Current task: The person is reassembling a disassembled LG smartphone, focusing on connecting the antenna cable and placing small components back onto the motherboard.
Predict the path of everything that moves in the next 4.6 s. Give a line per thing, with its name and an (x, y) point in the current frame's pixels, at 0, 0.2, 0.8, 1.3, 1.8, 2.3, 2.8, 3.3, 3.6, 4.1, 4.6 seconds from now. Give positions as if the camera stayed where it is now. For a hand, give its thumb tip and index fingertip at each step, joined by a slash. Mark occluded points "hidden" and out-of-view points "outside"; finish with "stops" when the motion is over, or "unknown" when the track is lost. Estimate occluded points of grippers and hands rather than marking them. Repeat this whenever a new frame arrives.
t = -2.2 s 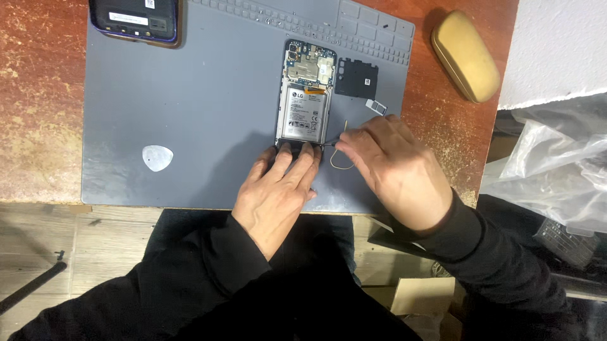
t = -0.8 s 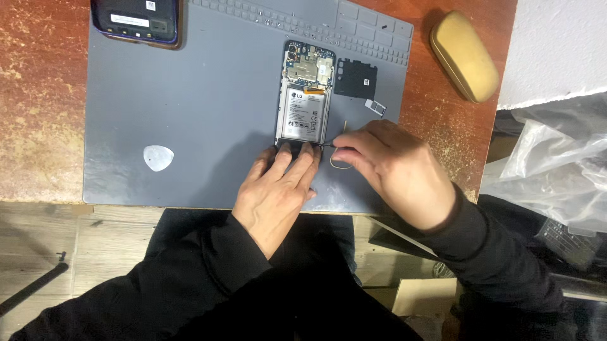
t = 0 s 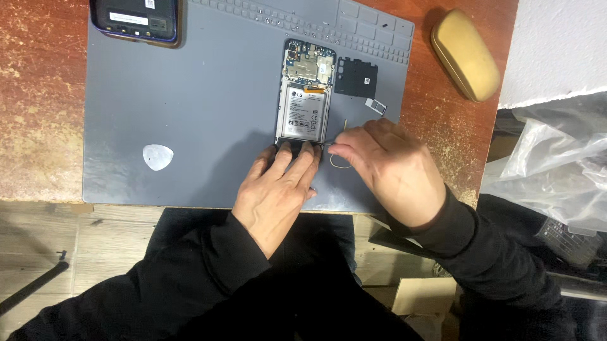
small black precision screwdriver: (334, 144) (334, 143) (407, 85) (370, 18) (355, 25) (346, 26) (366, 46) (341, 154) (341, 154) (335, 157) (332, 159)
right hand: (333, 150)/(344, 142) (330, 148)/(352, 149) (396, 88)/(394, 84) (375, 22)/(361, 24) (344, 40)/(346, 37) (346, 35)/(352, 34) (355, 55)/(361, 55) (332, 158)/(336, 152) (331, 155)/(337, 150) (330, 156)/(334, 149) (333, 157)/(332, 153)

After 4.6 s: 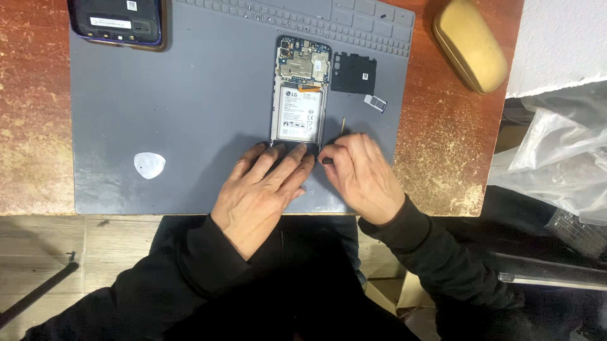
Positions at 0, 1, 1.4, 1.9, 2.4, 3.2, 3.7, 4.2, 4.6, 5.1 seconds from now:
small black precision screwdriver: (328, 161) (345, 156) (349, 161) (353, 158) (356, 160) stops
left hand: (302, 183)/(310, 152) (305, 184)/(316, 155) (308, 185)/(319, 155) (306, 185)/(323, 155) (313, 180)/(324, 151) (307, 159)/(331, 153) (313, 164)/(331, 153) (317, 163)/(326, 149) (274, 144)/(276, 135) (260, 151)/(260, 140)
right hand: (329, 159)/(328, 155) (344, 155)/(345, 155) (345, 157)/(340, 156) (344, 153)/(342, 152) (353, 155)/(346, 152) (356, 158)/(351, 155) (356, 160)/(351, 154) (358, 158)/(351, 156) (349, 159)/(346, 156) (347, 156)/(344, 156)

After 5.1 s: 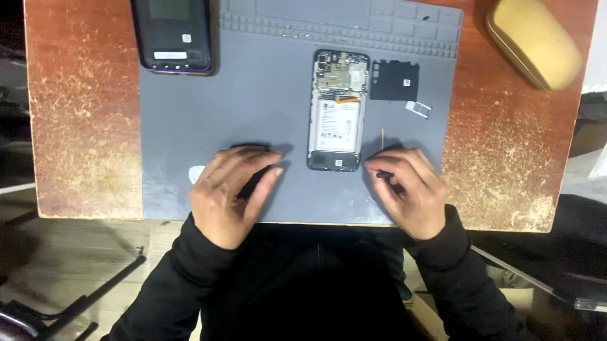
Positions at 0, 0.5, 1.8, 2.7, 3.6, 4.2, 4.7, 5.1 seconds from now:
small black precision screwdriver: (383, 175) (370, 171) (377, 170) (372, 175) (376, 174) (394, 173) (397, 173) (417, 170)
left hand: (278, 168)/(277, 158) (293, 174)/(290, 158) (333, 172)/(306, 124) (333, 174)/(306, 124) (339, 166)/(309, 115) (322, 163)/(299, 121) (301, 161)/(291, 124) (309, 167)/(310, 148)
right hand: (373, 167)/(369, 168) (356, 160)/(356, 161) (374, 169)/(369, 166) (362, 174)/(363, 169) (364, 173)/(365, 168) (381, 173)/(378, 166) (387, 171)/(384, 164) (407, 165)/(405, 159)

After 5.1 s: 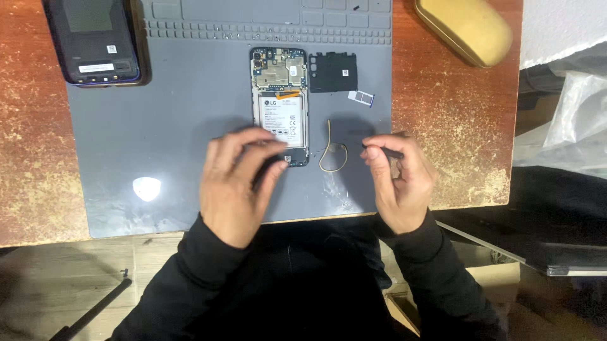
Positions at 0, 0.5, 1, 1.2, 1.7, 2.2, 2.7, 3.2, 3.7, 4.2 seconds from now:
small black precision screwdriver: (384, 152) (375, 152) (379, 156) (380, 156) (382, 156) (382, 154) (380, 154) (379, 155) (369, 166) (347, 170)
left hand: (280, 158)/(279, 139) (318, 157)/(314, 156) (305, 143)/(308, 154) (314, 150)/(303, 148) (303, 84)/(295, 94) (281, 33)/(280, 40) (298, 111)/(291, 114) (304, 163)/(303, 160) stops
right hand: (374, 148)/(372, 143) (365, 150)/(364, 145) (368, 150)/(365, 145) (370, 150)/(364, 149) (373, 152)/(369, 147) (373, 151)/(370, 148) (371, 151)/(369, 148) (372, 151)/(369, 148) (363, 161)/(361, 158) (345, 173)/(343, 168)

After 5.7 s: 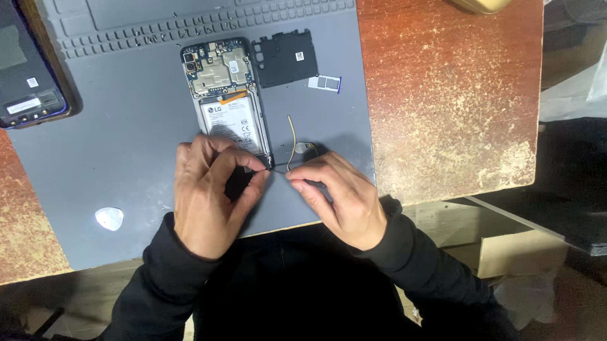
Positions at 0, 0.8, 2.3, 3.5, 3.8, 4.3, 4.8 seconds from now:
small black precision screwdriver: (300, 177) (299, 178) (292, 183) (249, 196) (246, 184) stops
left hand: (263, 172)/(259, 167) (263, 167)/(259, 166) (261, 175)/(248, 169) (256, 186)/(253, 174) (238, 195)/(229, 174) (196, 196)/(193, 187) (199, 196)/(193, 186)
right hand: (297, 182)/(293, 176) (295, 183)/(291, 175) (286, 182)/(286, 176) (244, 205)/(247, 192) (249, 186)/(249, 177) (248, 189)/(262, 184) (263, 192)/(255, 182)

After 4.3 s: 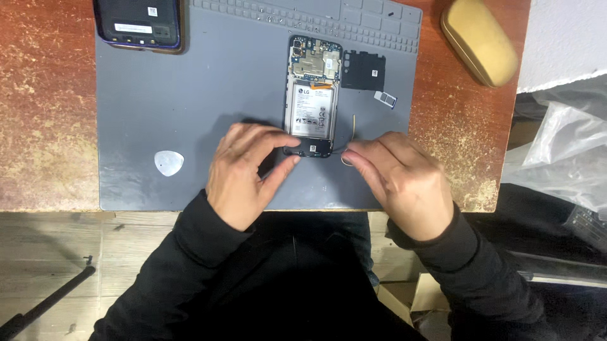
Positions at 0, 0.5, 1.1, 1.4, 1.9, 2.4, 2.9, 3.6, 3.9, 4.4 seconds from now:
left hand: (296, 154)/(295, 145) (294, 155)/(291, 145) (293, 155)/(289, 142) (293, 154)/(289, 141) (291, 155)/(287, 142) (292, 154)/(288, 141) (293, 154)/(289, 141) (308, 162)/(302, 146) (336, 167)/(328, 153) (337, 163)/(331, 152)
right hand: (342, 157)/(357, 155) (357, 161)/(354, 151) (343, 175)/(347, 158) (342, 167)/(355, 159) (345, 167)/(354, 159) (346, 169)/(349, 157) (340, 175)/(349, 155) (335, 162)/(359, 158) (331, 157)/(363, 162) (343, 170)/(356, 160)

